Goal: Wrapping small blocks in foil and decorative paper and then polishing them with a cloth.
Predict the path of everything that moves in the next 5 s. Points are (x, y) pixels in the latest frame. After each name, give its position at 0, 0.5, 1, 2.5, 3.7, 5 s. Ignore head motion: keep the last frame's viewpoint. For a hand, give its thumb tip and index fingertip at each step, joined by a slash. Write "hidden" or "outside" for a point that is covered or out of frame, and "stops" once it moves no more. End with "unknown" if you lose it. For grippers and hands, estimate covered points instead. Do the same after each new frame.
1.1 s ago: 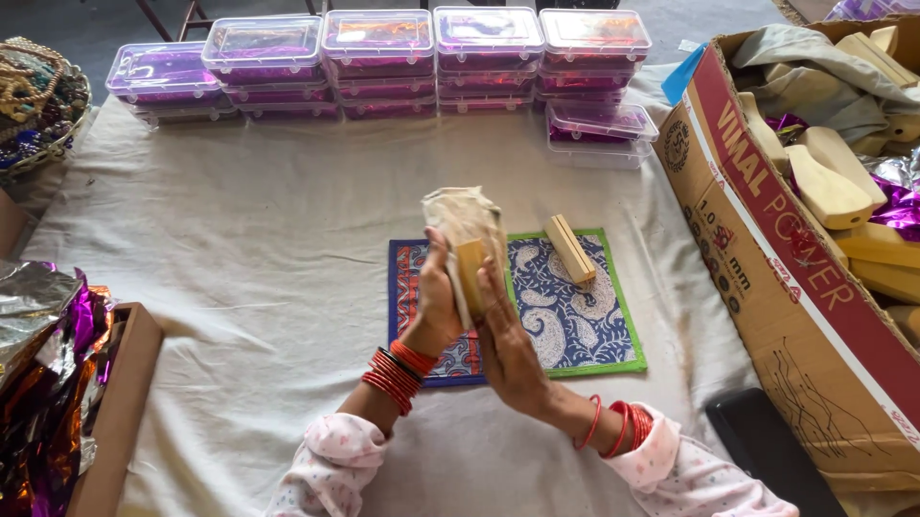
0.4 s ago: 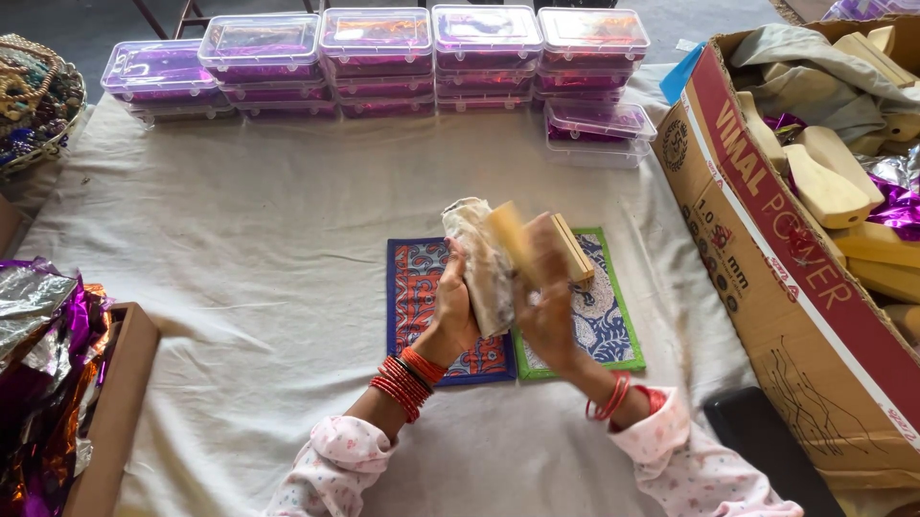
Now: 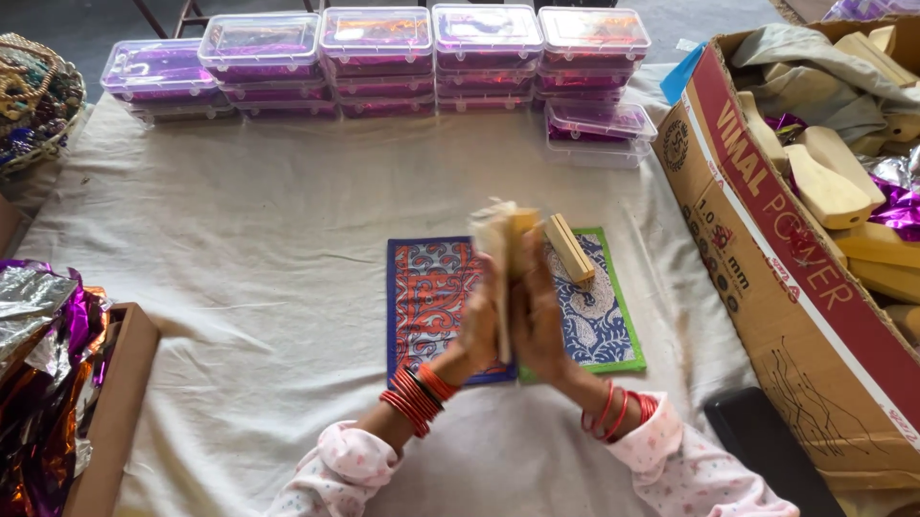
small yellow wooden block: (522, 244) (468, 280) (466, 286) (544, 225) (481, 271) (468, 273)
cream polishing cloth pad: (494, 270) (454, 242) (459, 243) (504, 279) (464, 243) (447, 241)
left hand: (467, 259)/(508, 243) (425, 237)/(474, 225) (429, 230)/(476, 225) (476, 250)/(518, 251) (443, 240)/(493, 233) (424, 234)/(472, 226)
right hand: (510, 288)/(520, 241) (480, 319)/(482, 270) (483, 319)/(486, 271) (529, 269)/(546, 216) (486, 310)/(501, 258) (478, 317)/(472, 273)

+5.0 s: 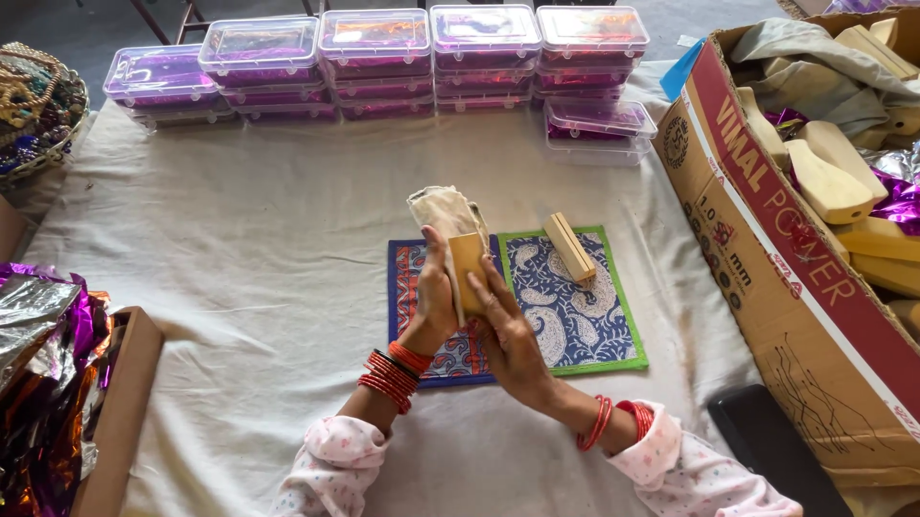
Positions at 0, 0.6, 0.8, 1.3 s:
small yellow wooden block: (469, 273) (467, 283) (523, 231) (468, 270)
cream polishing cloth pad: (448, 241) (451, 243) (494, 271) (454, 245)
left hand: (425, 235)/(473, 226) (425, 232)/(473, 227) (473, 254)/(516, 255) (430, 234)/(476, 226)
right hand: (480, 316)/(473, 272) (475, 327)/(468, 282) (511, 281)/(519, 231) (482, 320)/(477, 268)

